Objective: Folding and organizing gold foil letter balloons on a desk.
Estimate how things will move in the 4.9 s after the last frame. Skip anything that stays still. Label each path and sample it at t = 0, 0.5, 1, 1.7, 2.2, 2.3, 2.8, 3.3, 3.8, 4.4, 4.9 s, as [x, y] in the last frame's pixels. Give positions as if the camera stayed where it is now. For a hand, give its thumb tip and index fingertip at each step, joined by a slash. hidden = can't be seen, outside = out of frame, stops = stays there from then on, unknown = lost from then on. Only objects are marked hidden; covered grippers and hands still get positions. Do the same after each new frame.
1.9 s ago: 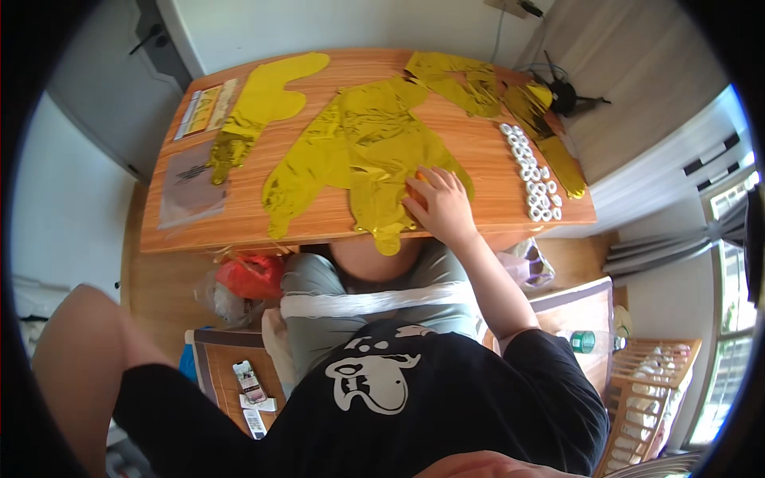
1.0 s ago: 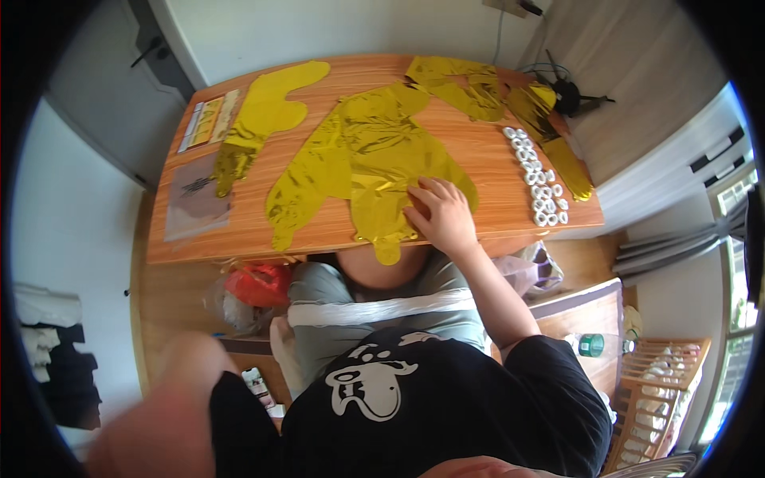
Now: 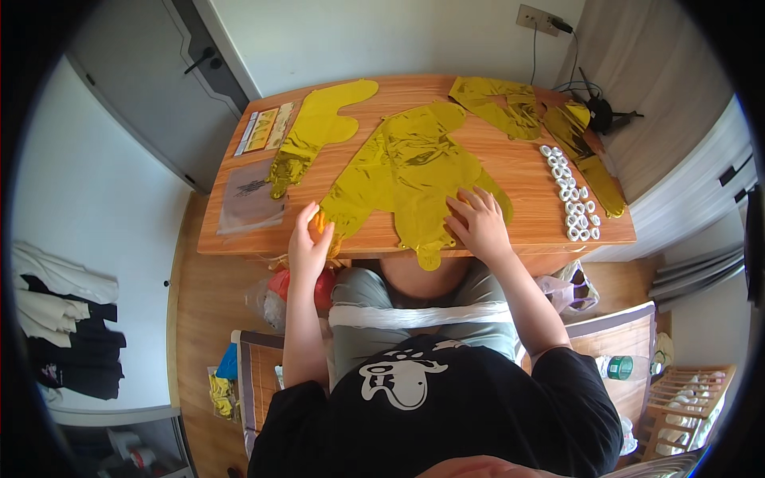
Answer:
gold foil letter balloon: [589, 164] [589, 159] [586, 160] [590, 152] [591, 152] [591, 151] [586, 148] [585, 148] [586, 146] [604, 125] [703, 125]
left hand: [329, 226]/[313, 205] [318, 213]/[314, 199] [549, 198]/[555, 192] [598, 198]/[601, 196] [603, 193]/[602, 191] [604, 195]/[602, 193] [600, 196]/[599, 189] [604, 189]/[600, 184] [596, 195]/[599, 190] [592, 203]/[592, 183] [619, 177]/[605, 149]
right hand: [451, 219]/[453, 199] [604, 198]/[608, 191] [604, 195]/[605, 194] [606, 193]/[605, 195] [615, 196]/[611, 191] [614, 195]/[612, 191] [612, 194]/[612, 195] [611, 197]/[609, 192] [610, 190]/[607, 192] [645, 115]/[644, 115] unknown

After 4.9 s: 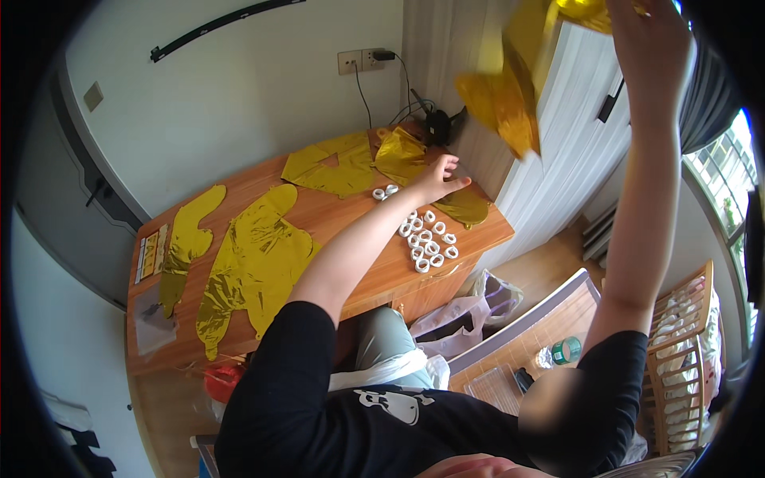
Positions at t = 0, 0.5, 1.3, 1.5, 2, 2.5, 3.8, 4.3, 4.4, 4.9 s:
gold foil letter balloon: [516, 78] [481, 257] [324, 154] [270, 139] [277, 260] [281, 262] [282, 272] [278, 275] stops
left hand: [467, 184]/[449, 162] [399, 350]/[424, 234] [295, 213]/[294, 208] [252, 169]/[251, 168] [238, 225]/[245, 221] [231, 219]/[235, 207] [261, 273]/[257, 242] [249, 259]/[240, 231] [244, 260]/[235, 237] unknown
right hand: outside [443, 99]/[455, 89] [290, 31]/[332, 12] [259, 70]/[278, 44] [296, 327]/[287, 316] [290, 332]/[285, 314] [323, 273]/[318, 258] stops

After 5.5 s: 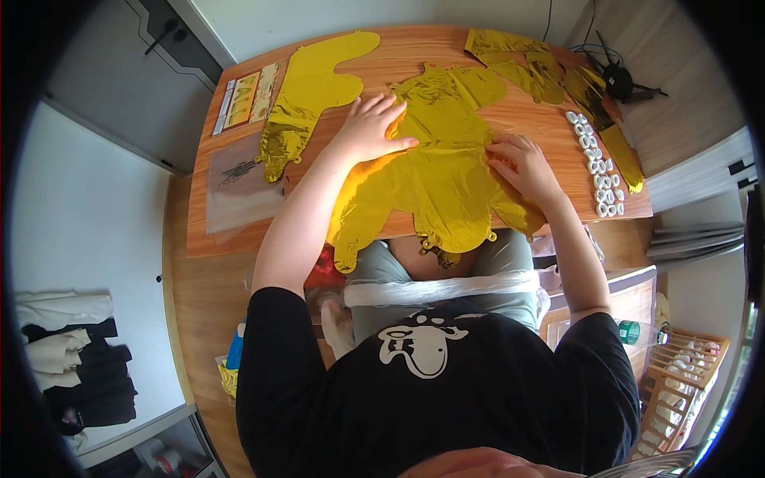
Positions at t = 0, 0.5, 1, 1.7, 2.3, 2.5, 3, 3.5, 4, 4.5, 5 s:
right hand: [498, 163]/[495, 148] [497, 164]/[494, 149] [498, 164]/[494, 148] [498, 168]/[493, 150] [499, 168]/[489, 156] [497, 172]/[487, 163] [496, 173]/[485, 164] [528, 133]/[511, 126] [477, 66]/[492, 68] [467, 64]/[485, 56] [442, 76]/[439, 65]

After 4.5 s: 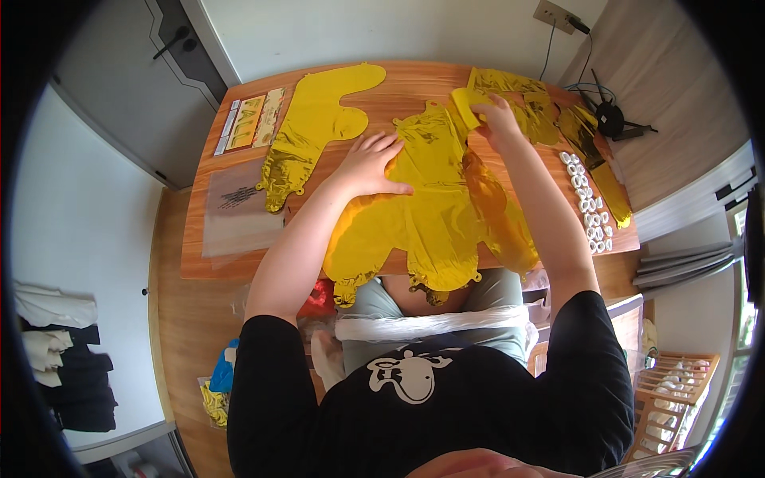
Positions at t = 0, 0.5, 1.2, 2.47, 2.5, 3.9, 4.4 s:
gold foil letter balloon: [438, 197] [440, 196] [440, 198] [442, 198] [443, 198] [429, 204] [425, 209]
right hand: [471, 104]/[488, 96] [446, 115]/[444, 103] [437, 129]/[440, 113] [521, 224]/[524, 219] [520, 224]/[520, 218] [448, 182]/[454, 149] [434, 189]/[447, 145]

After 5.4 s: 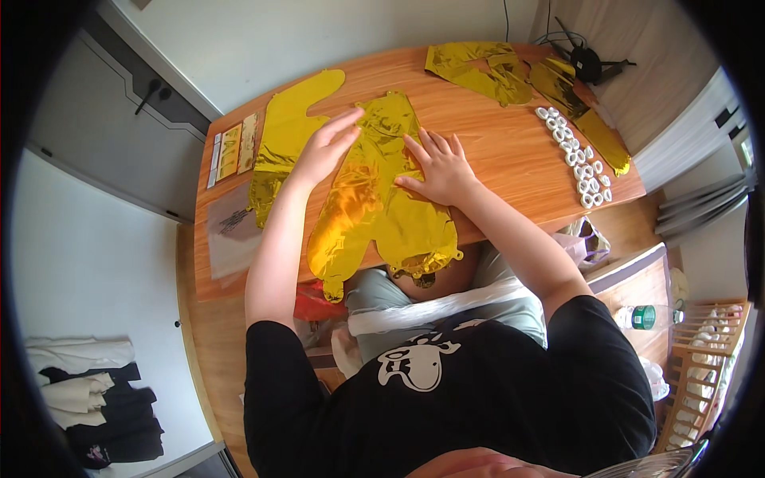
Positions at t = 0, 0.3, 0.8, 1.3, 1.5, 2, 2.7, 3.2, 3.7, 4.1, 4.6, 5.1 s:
gold foil letter balloon: [392, 191] [396, 195] [397, 196] [397, 198] [398, 199] [379, 171] [390, 164] [392, 193] [390, 188] [390, 189] [392, 193] [393, 194]
left hand: [360, 127]/[362, 109] [405, 115]/[409, 107] [418, 121]/[408, 109] [416, 124]/[410, 116] [423, 114]/[414, 112] [439, 227]/[439, 211] [399, 232]/[408, 217] [381, 228]/[385, 220] [367, 231]/[404, 225] [376, 242]/[398, 233] [384, 253]/[408, 245] [389, 260]/[406, 252]

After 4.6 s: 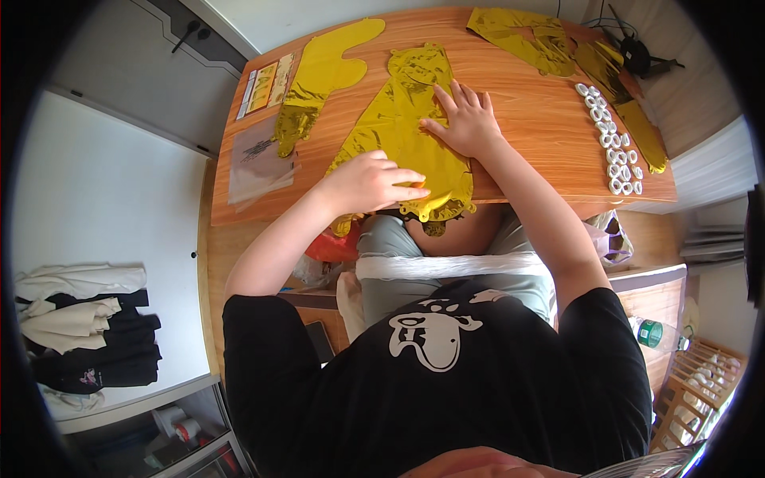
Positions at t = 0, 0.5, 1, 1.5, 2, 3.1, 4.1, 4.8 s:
gold foil letter balloon: [415, 137] [416, 138] [415, 137] [415, 138] [415, 134] [412, 122] [411, 130] [410, 135]
left hand: [398, 196]/[423, 191] [402, 202]/[420, 197] [407, 199]/[423, 188] [401, 198]/[411, 191] [405, 179]/[416, 179] [411, 185]/[427, 143] [409, 189]/[418, 155] [420, 192]/[424, 177]

